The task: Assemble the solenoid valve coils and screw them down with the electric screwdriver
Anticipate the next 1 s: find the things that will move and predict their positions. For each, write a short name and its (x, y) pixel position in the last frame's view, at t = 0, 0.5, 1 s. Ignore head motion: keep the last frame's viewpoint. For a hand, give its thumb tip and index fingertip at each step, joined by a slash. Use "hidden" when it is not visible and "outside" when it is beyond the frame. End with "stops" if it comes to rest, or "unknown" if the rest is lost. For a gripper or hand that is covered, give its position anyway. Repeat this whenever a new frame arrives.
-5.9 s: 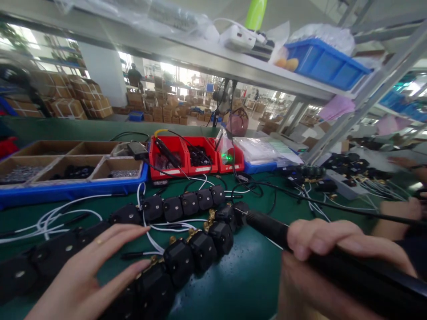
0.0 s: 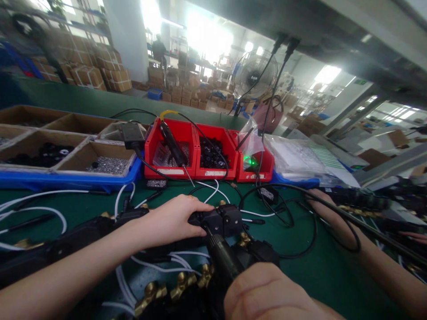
left hand: (204, 235)/(216, 215) (208, 204)/(210, 194) (209, 168)/(209, 173)

